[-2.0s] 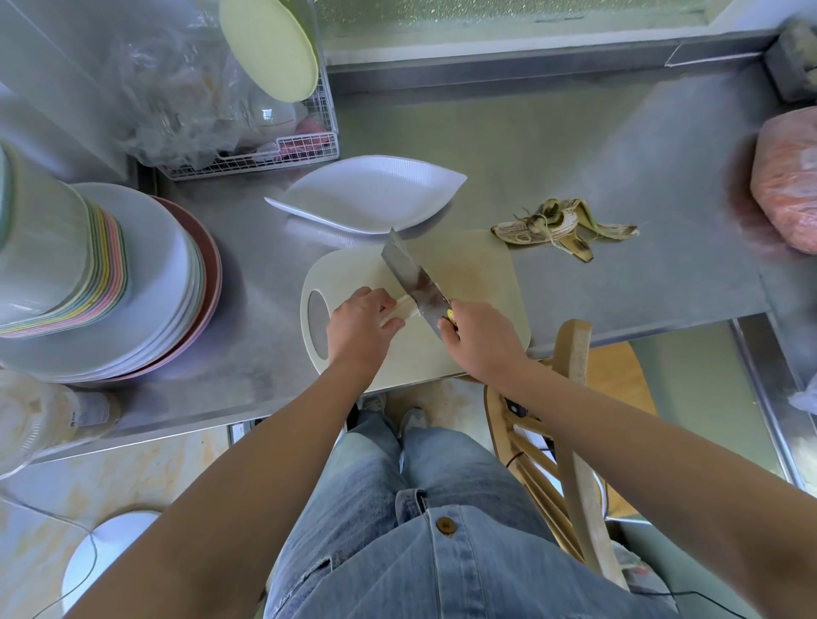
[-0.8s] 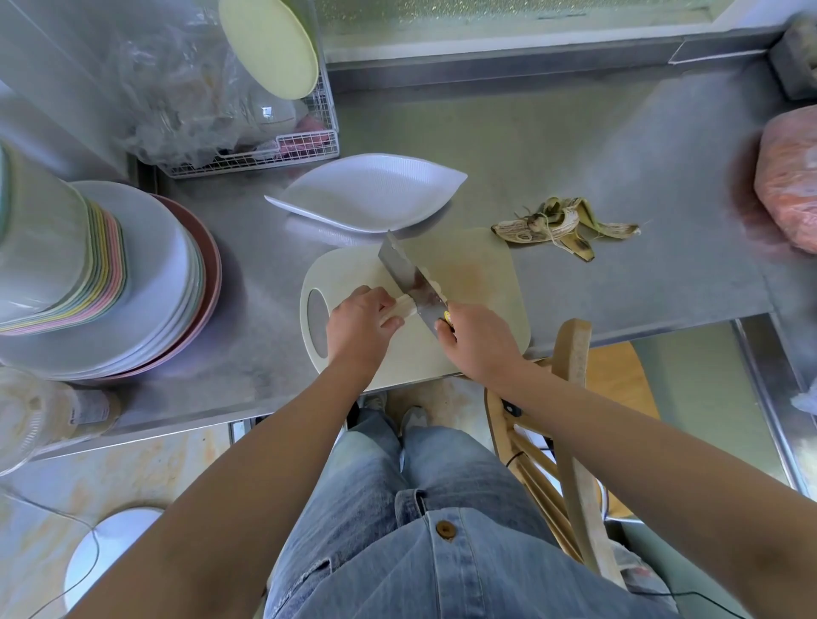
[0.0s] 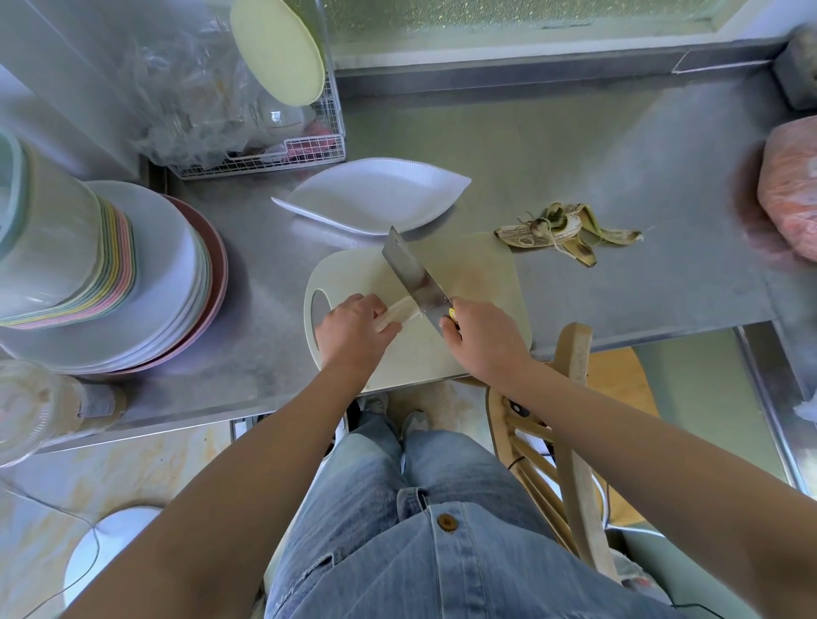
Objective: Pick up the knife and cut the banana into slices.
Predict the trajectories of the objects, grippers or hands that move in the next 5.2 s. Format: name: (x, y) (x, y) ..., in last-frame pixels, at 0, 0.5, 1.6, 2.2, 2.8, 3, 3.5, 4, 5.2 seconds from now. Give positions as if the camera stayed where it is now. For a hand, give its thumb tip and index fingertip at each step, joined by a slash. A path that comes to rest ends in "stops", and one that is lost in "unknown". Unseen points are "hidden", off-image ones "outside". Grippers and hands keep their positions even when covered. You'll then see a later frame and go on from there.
kitchen knife with black handle: (426, 288) (424, 291) (423, 292) (421, 289) (419, 298) (419, 301) (431, 300) (461, 289) (444, 296)
peeled banana: (393, 314) (391, 315) (391, 315) (391, 316) (391, 316) (391, 317) (392, 308) (393, 308) (368, 318)
banana slices: (434, 288) (434, 288) (434, 288) (434, 288) (434, 288) (434, 288) (441, 292) (480, 276) (467, 279)
pale plastic cutting board: (419, 311) (419, 311) (419, 311) (419, 311) (419, 311) (419, 311) (419, 311) (413, 313) (389, 318)
left hand: (397, 315)/(384, 309) (396, 314)/(385, 308) (397, 315)/(385, 307) (398, 317)/(384, 308) (397, 316)/(384, 309) (397, 318)/(383, 306) (392, 316)/(382, 301) (388, 315)/(374, 302) (363, 326)/(349, 314)
right hand: (445, 311)/(456, 318) (444, 313)/(453, 319) (440, 314)/(451, 320) (440, 314)/(452, 322) (436, 319)/(446, 325) (436, 324)/(445, 332) (446, 320)/(455, 328) (472, 305)/(481, 318) (456, 313)/(469, 325)

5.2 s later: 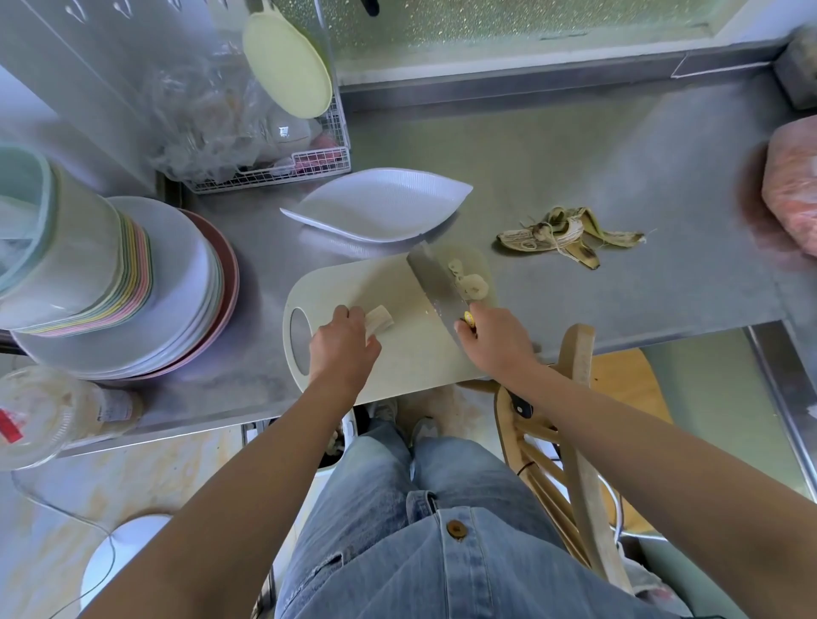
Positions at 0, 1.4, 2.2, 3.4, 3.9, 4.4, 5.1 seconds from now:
kitchen knife with black handle: (448, 300) (435, 284) (434, 290) stops
peeled banana: (374, 323) (404, 312) stops
left hand: (369, 331)/(355, 320) (399, 320)/(390, 305) stops
right hand: (460, 317)/(473, 328) (448, 303)/(460, 312) (448, 308)/(458, 311) (446, 312)/(456, 316) (441, 316)/(451, 325) stops

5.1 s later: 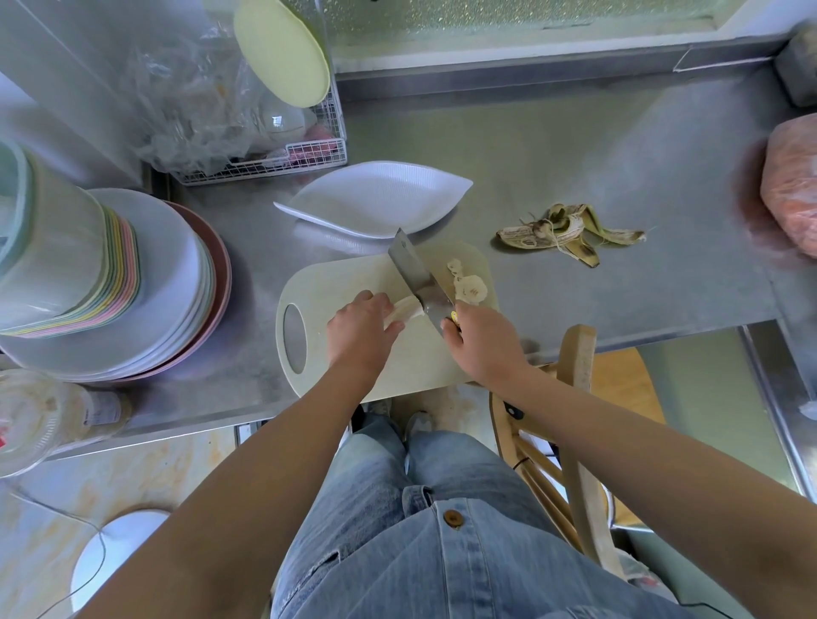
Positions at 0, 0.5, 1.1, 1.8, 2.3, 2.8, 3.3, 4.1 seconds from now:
kitchen knife with black handle: (430, 292) (436, 290) (431, 295) (430, 286) (422, 294) (429, 288) (422, 295) (435, 310)
left hand: (399, 316)/(389, 305) (398, 316)/(388, 305) (399, 315)/(389, 305) (398, 315)/(389, 303) (399, 315)/(389, 305) (399, 315)/(389, 305) (398, 315)/(388, 306) (386, 314)/(366, 306)

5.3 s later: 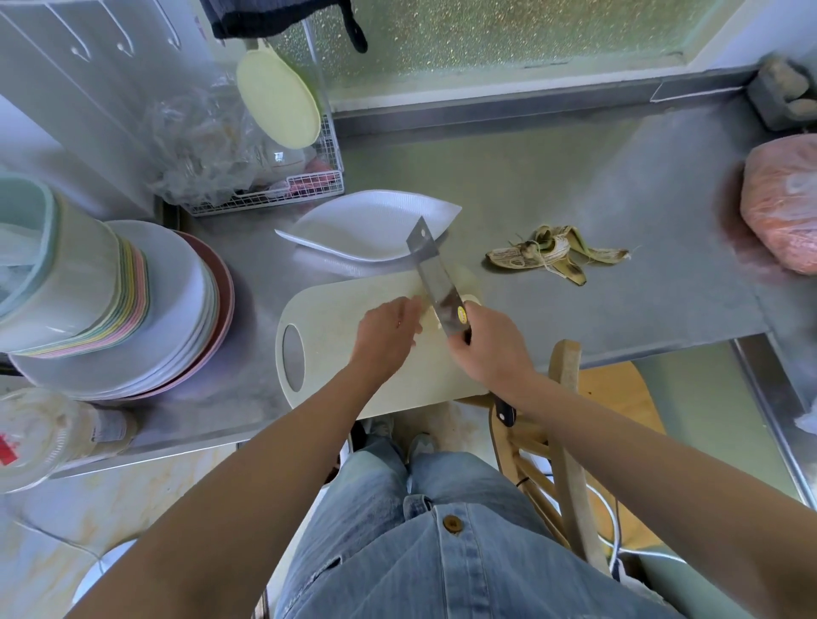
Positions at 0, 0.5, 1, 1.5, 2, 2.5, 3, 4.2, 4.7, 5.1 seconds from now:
kitchen knife with black handle: (446, 299) (435, 326) (430, 343) (413, 345) (412, 344) (411, 345) (403, 338) (426, 328) (422, 309) (430, 318)
peeled banana: (417, 308) hidden hidden hidden hidden hidden hidden hidden hidden (396, 328)
banana slices: (470, 300) (470, 300) (449, 310) (445, 297) (433, 295) (455, 291) stops
left hand: (415, 296)/(421, 316) (422, 316)/(435, 328) (418, 345)/(441, 349) (403, 335)/(424, 339) (408, 333)/(428, 342) (399, 339)/(415, 340) (386, 332)/(401, 328) (417, 320)/(439, 319) (427, 316)/(442, 317) (393, 343)/(378, 316)
right hand: (458, 328)/(468, 334) (451, 337)/(435, 316) (440, 341)/(414, 315) (439, 310)/(423, 292) (422, 317)/(402, 290) (443, 300)/(436, 279) (445, 309)/(433, 281) (446, 284)/(423, 279) (441, 349)/(431, 304) (445, 340)/(438, 338)

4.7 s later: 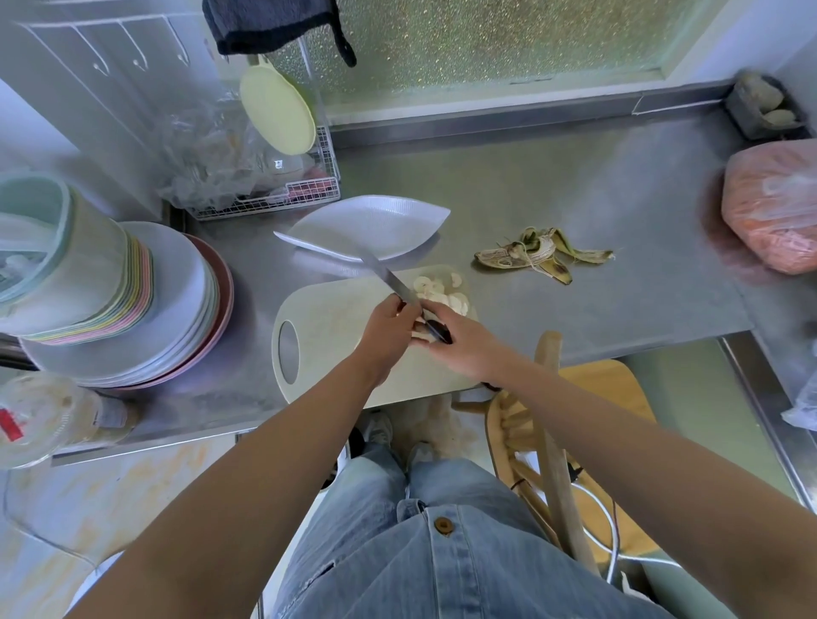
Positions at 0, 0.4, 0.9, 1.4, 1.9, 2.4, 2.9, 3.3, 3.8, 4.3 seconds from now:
left hand: (415, 308)/(430, 309) (384, 337)/(370, 312) (374, 337)/(370, 311) (381, 326)/(378, 308) stops
right hand: (428, 339)/(419, 298) (432, 332)/(426, 332) (433, 324)/(443, 332) (432, 317)/(441, 326) (430, 322)/(441, 331) (428, 316)/(438, 326) (430, 319)/(441, 328) (421, 321)/(429, 333) (429, 318)/(441, 327) (419, 325)/(427, 336)

